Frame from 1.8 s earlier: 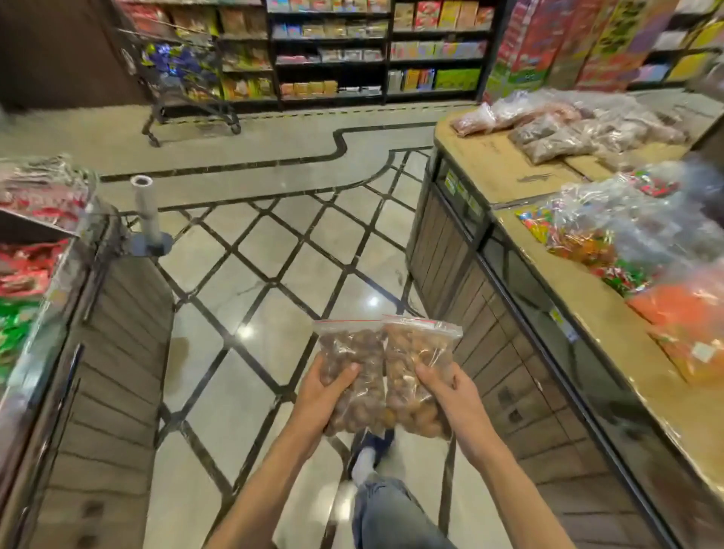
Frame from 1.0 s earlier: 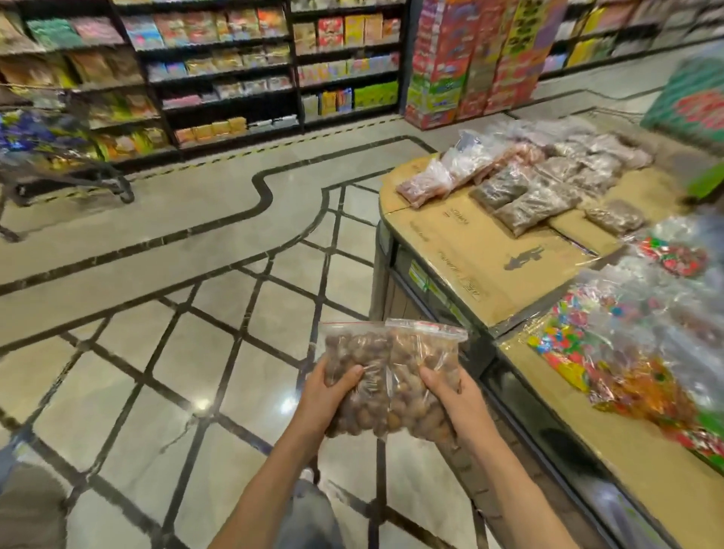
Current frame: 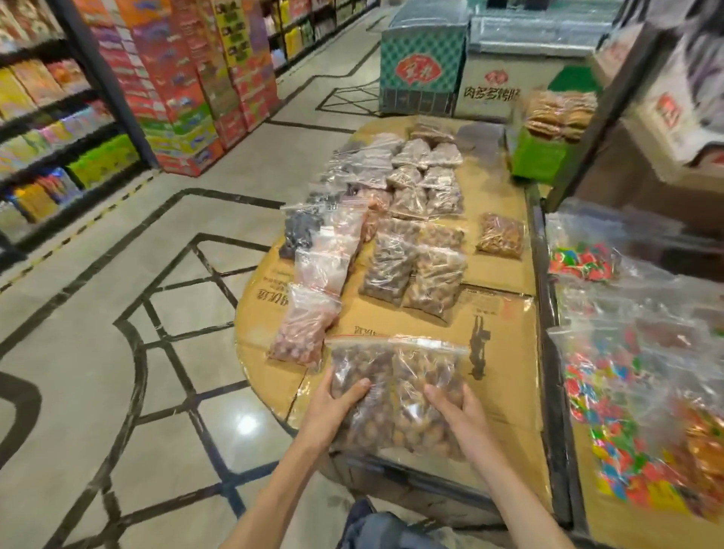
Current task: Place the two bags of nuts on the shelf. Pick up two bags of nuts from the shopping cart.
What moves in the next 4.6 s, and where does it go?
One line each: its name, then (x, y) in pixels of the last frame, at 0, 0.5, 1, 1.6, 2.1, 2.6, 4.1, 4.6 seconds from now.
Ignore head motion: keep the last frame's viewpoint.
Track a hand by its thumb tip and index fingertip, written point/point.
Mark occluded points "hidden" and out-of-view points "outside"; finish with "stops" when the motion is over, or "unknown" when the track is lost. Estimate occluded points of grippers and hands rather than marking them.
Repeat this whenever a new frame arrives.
clear bag of dark brown nuts: (362, 396) (384, 291) (383, 295) (381, 298) (381, 298) (381, 298) hidden hidden
clear bag of light brown nuts: (428, 396) (433, 340) (427, 319) (429, 313) (429, 313) (429, 313) hidden hidden
left hand: (373, 379)/(352, 358) (393, 283)/(383, 270) (388, 294)/(369, 276) (388, 307)/(362, 268) (397, 384)/(394, 341) outside/(470, 517) unknown
right hand: (427, 381)/(454, 369) (433, 317)/(455, 324) (422, 298)/(449, 299) (419, 312)/(465, 293) (418, 400)/(455, 358) outside unknown

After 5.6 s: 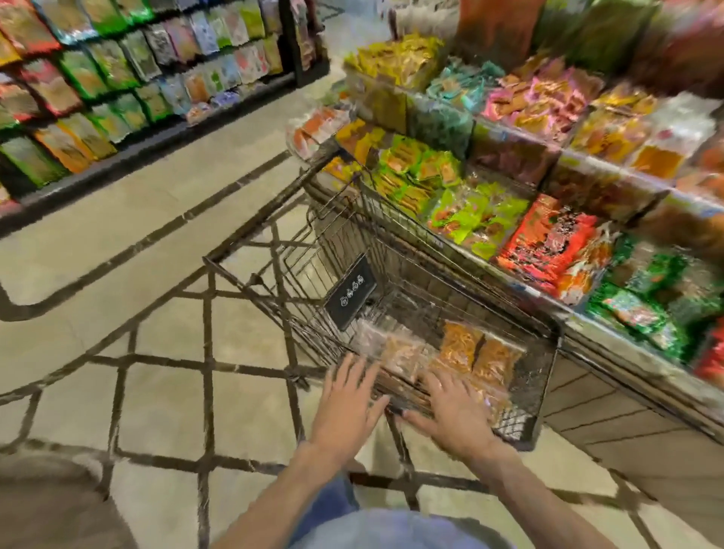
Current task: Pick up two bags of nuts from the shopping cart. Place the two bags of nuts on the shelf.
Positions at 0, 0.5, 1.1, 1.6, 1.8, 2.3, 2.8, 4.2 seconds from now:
clear bag of dark brown nuts: (369, 342) (369, 342) (369, 342) (366, 344) (361, 338) (363, 328) (368, 307) outside
clear bag of light brown nuts: (402, 354) (402, 354) (402, 354) (399, 354) (399, 358) (403, 363) (419, 343) outside
left hand: (388, 391)/(377, 355) (371, 325)/(366, 310) (370, 353)/(359, 339) (375, 350)/(365, 336) (367, 345)/(359, 330) (377, 328)/(365, 324) (380, 300)/(370, 297) outside
right hand: (401, 408)/(418, 366) (390, 338)/(416, 320) (401, 341)/(423, 342) (396, 343)/(425, 351) (387, 339)/(410, 363) (399, 350)/(411, 363) (417, 325)/(439, 344) outside

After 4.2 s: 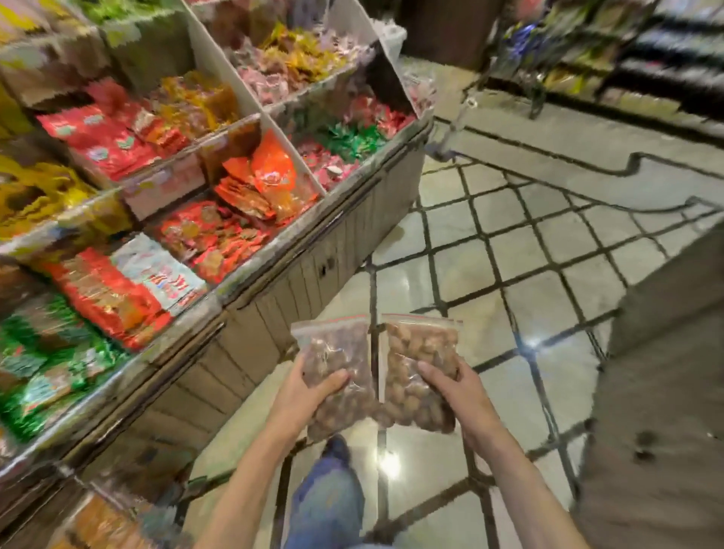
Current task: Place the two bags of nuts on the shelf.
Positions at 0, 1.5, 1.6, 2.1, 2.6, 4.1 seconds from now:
clear bag of dark brown nuts: (337, 376) (618, 154) (632, 153) (697, 136) outside outside
clear bag of light brown nuts: (420, 372) (664, 172) (677, 171) outside outside outside
left hand: (351, 372)/(325, 339) (638, 135)/(635, 132) (652, 134)/(650, 130) (720, 111)/outside outside outside
right hand: (418, 363)/(422, 351) (679, 146)/(678, 154) (692, 145)/(691, 155) outside outside outside

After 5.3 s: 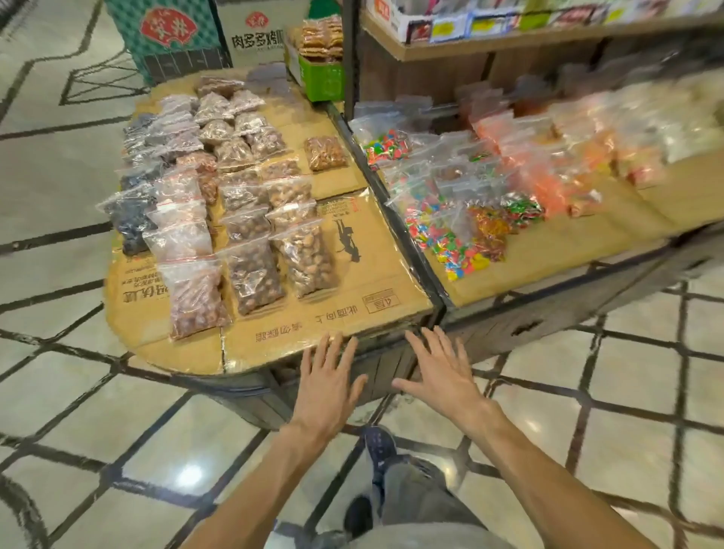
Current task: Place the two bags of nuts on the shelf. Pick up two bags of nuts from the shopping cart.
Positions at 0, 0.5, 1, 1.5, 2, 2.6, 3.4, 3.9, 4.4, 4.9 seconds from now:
left hand: (365, 372)/(352, 336) (587, 387)/(573, 350) outside outside outside outside outside outside outside outside
right hand: (391, 374)/(409, 325) (596, 401)/(624, 368) outside outside outside outside outside outside outside outside

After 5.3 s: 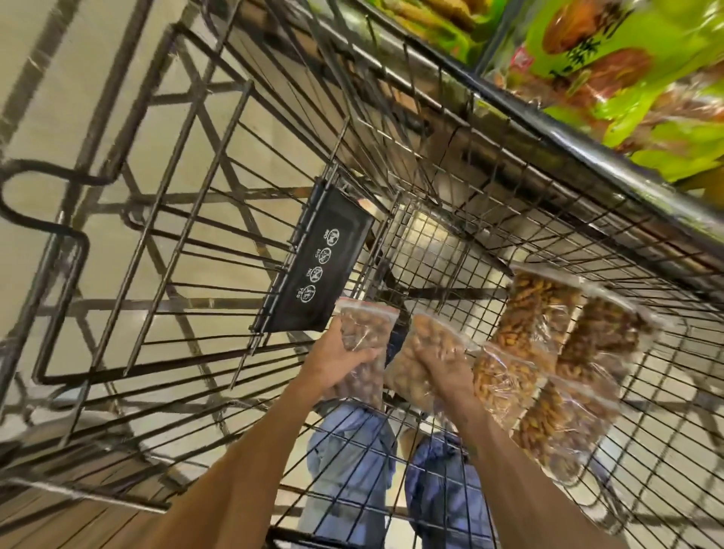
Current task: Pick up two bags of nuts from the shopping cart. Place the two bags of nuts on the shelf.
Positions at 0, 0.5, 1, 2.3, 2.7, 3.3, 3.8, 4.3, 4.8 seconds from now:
clear bag of dark brown nuts: (361, 351) (362, 369) outside hidden hidden hidden hidden hidden hidden
clear bag of light brown nuts: (428, 360) (475, 382) outside hidden hidden hidden hidden hidden hidden
left hand: (385, 352)/(359, 323) (383, 374)/(357, 330) outside/(674, 460) unknown
right hand: (412, 344)/(429, 345) (472, 377)/(489, 379) outside unknown

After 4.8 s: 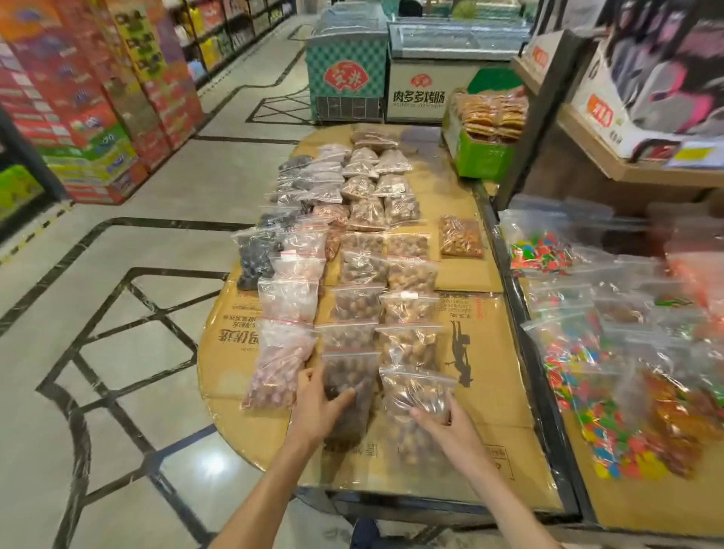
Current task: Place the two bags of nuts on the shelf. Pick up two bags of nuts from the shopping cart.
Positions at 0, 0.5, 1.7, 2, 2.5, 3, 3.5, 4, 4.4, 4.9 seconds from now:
clear bag of dark brown nuts: (348, 393) (340, 385) (327, 453) hidden hidden hidden hidden hidden hidden hidden
clear bag of light brown nuts: (416, 411) (401, 397) hidden hidden hidden hidden hidden hidden hidden hidden
left hand: (357, 390)/(342, 361) (348, 385)/(327, 354) outside outside unknown
right hand: (412, 402)/(438, 379) (393, 392)/(414, 381) outside outside unknown

